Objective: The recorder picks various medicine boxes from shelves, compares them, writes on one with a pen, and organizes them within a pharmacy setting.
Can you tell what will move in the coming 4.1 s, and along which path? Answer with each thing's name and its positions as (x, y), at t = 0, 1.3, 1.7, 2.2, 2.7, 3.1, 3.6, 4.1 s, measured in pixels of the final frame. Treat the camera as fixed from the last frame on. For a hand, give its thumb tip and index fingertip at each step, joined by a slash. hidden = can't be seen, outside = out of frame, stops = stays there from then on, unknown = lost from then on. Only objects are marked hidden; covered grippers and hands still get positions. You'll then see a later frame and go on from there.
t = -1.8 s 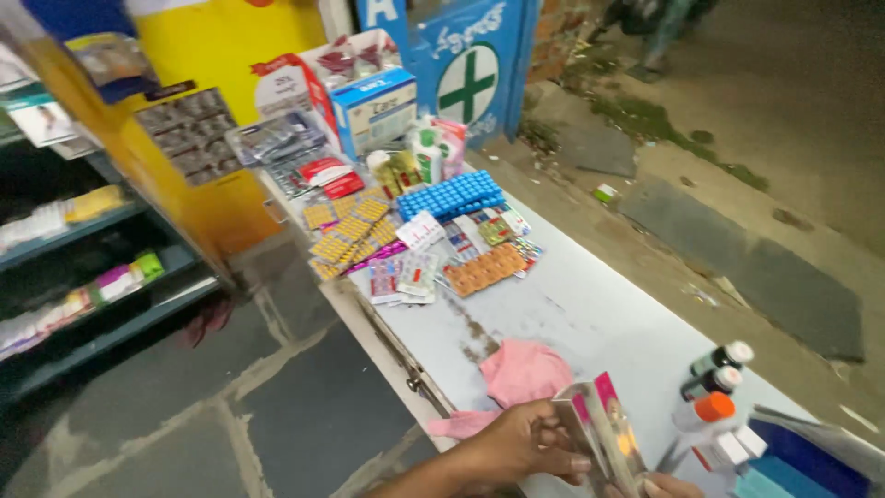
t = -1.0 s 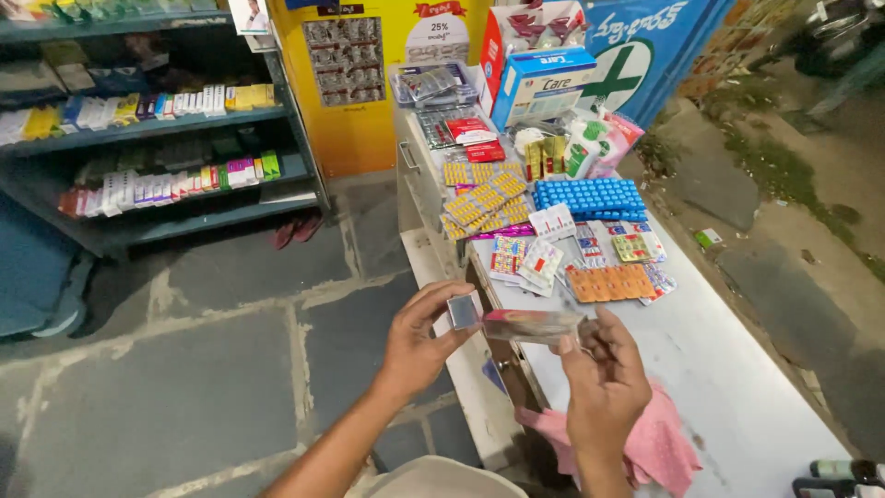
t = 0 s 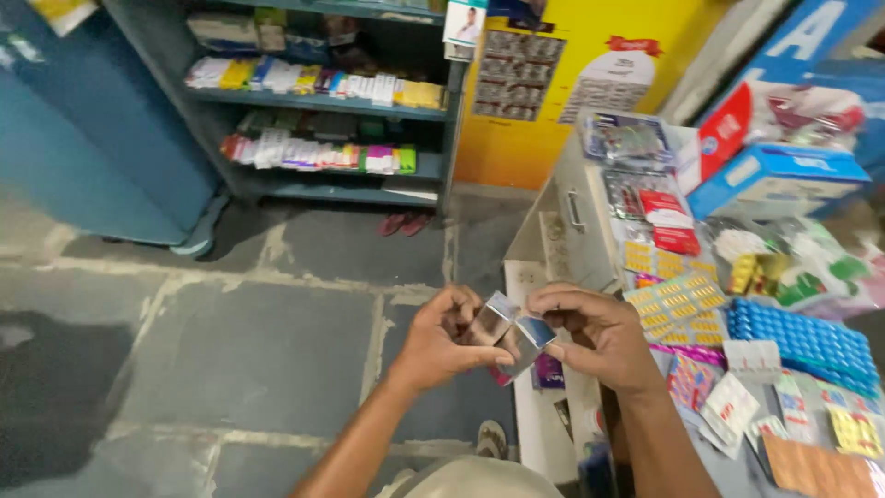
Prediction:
pair of silver and pink medicine boxes: (509, 336) (242, 122) (161, 139) (224, 42) outside (310, 47) (371, 117) (362, 116)
left hand: (503, 354)/(467, 319) (327, 225)/(347, 204) (294, 210)/(336, 192) (295, 160)/(317, 144) (327, 129)/(328, 118) (336, 187)/(344, 193) (361, 213)/(367, 225) (360, 206)/(366, 218)
right hand: (548, 348)/(540, 307) (388, 245)/(367, 214) (334, 251)/(340, 206) (339, 194)/(347, 174) (339, 158)/(357, 138) (401, 180)/(416, 183) (413, 180)/(425, 180) (421, 188)/(430, 186)

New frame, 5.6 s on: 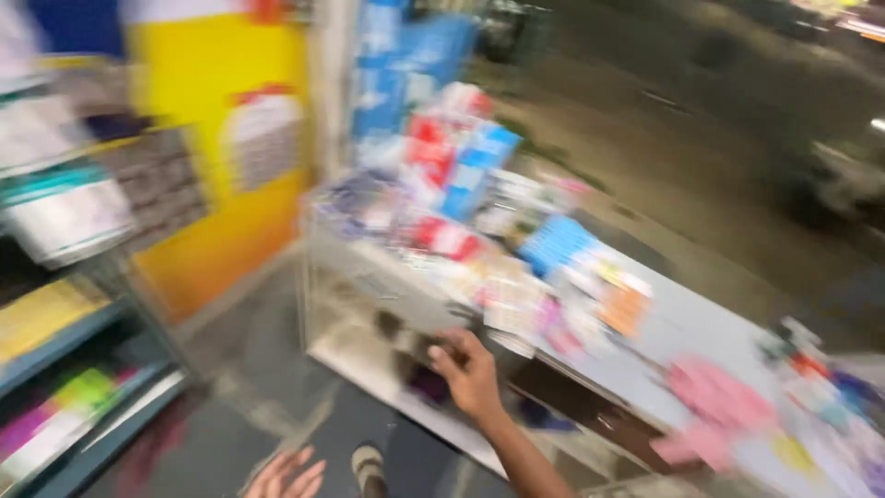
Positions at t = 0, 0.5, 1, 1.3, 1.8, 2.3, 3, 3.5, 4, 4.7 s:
white spray can with orange cap: (805, 371) (805, 371) (805, 371) (805, 371) (882, 464) outside hidden hidden hidden hidden
right hand: (446, 352)/(448, 339) (720, 487)/(725, 478) outside outside outside outside unknown

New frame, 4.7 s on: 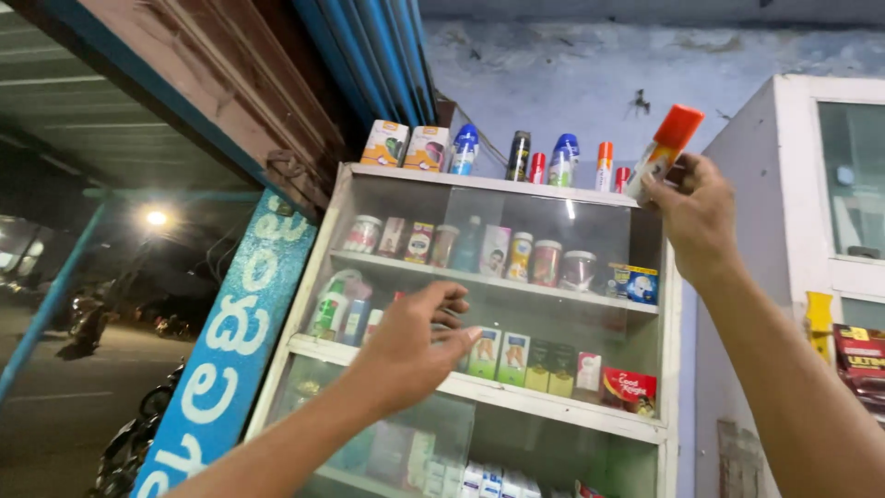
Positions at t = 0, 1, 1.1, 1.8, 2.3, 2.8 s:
white spray can with orange cap: (662, 152) (586, 121) (577, 112) (524, 126) (537, 160) (535, 148)
left hand: (476, 334)/(463, 297) (461, 305)/(466, 277) (459, 311)/(462, 283) (496, 220)/(504, 173) (485, 225)/(489, 183) (472, 231)/(473, 191)
right hand: (648, 178)/(657, 159) (583, 136)/(602, 125) (577, 127)/(596, 116) (525, 137)/(542, 127) (525, 169)/(533, 158) (528, 160)/(534, 162)

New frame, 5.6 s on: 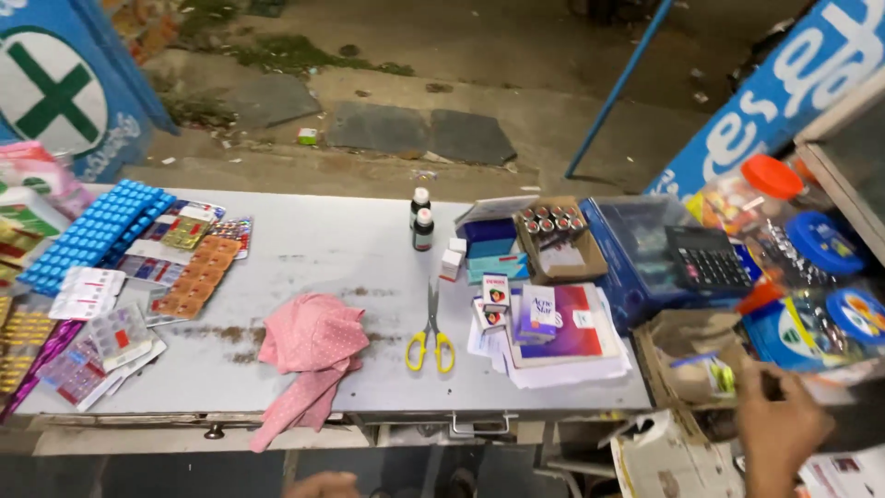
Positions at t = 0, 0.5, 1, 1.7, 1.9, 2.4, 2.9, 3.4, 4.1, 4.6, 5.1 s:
pair of teal medicine boxes: (496, 261) (496, 261) (496, 261) (496, 261) (496, 261) (497, 268) (467, 295) (331, 326) (41, 325) (53, 312) (79, 315)
blue pen: (691, 360) (691, 360) (691, 360) (704, 366) (757, 367) (655, 364) (511, 342) (420, 327) (230, 324) (227, 316) (244, 271)
right hand: (747, 364)/(754, 370) (644, 359)/(654, 357) (694, 366)/(702, 357) (711, 375)/(712, 359) (760, 379)/(772, 368) (690, 372)/(697, 358) (492, 333)/(484, 304) (393, 345)/(387, 316) (201, 347)/(213, 312) (207, 321)/(204, 292) (264, 252)/(241, 265)

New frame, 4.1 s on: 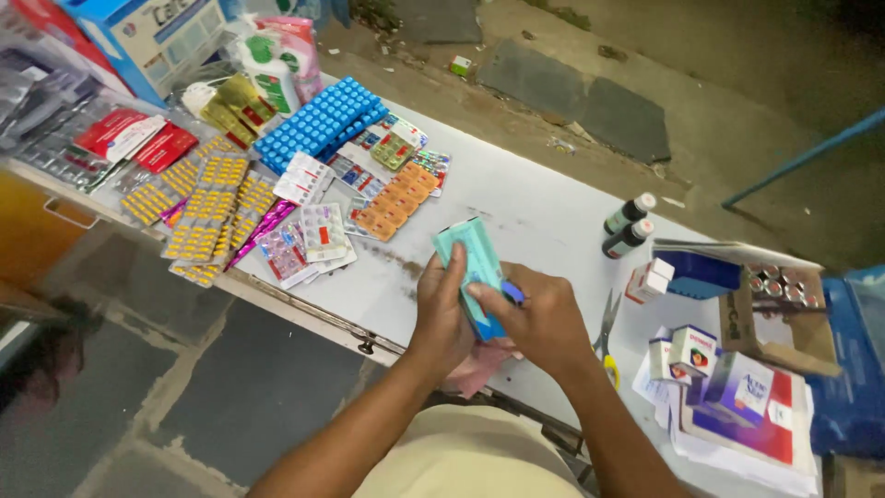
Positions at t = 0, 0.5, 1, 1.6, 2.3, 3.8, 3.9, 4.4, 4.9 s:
pair of teal medicine boxes: (474, 277) (518, 277) (514, 282) (527, 315) (520, 323) (525, 296) (531, 299) (532, 299) (546, 294)
blue pen: (513, 292) (518, 284) (585, 259) (571, 281) (562, 282) (575, 270) (569, 271) (573, 272) (577, 267)
left hand: (461, 248)/(474, 238) (450, 238)/(471, 227) (409, 225)/(472, 221) (412, 222)/(456, 185) (409, 227)/(454, 187) (409, 217)/(457, 186) stops
right hand: (474, 300)/(487, 267) (494, 280)/(492, 245) (611, 246)/(562, 243) (500, 273)/(496, 262) (496, 275)/(493, 263) (508, 264)/(503, 254) (506, 265)/(501, 251) (508, 262)/(501, 246) (512, 259)/(507, 244)

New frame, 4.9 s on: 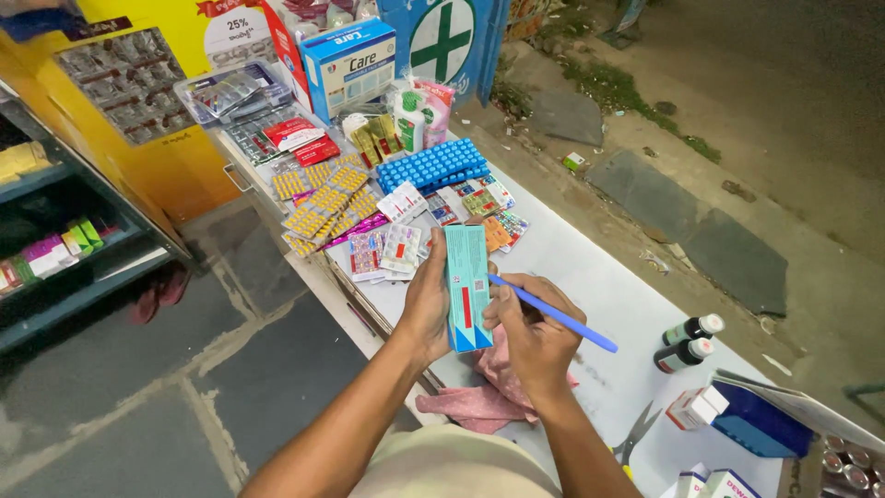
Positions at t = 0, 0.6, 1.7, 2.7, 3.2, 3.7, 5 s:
pair of teal medicine boxes: (469, 288) (422, 314) outside outside outside outside outside
blue pen: (553, 313) (505, 365) (107, 420) outside outside outside outside
left hand: (430, 230)/(480, 218) (365, 282)/(395, 259) outside outside outside outside outside
right hand: (502, 291)/(502, 278) (457, 349)/(454, 327) (34, 428)/(28, 446) outside outside outside outside

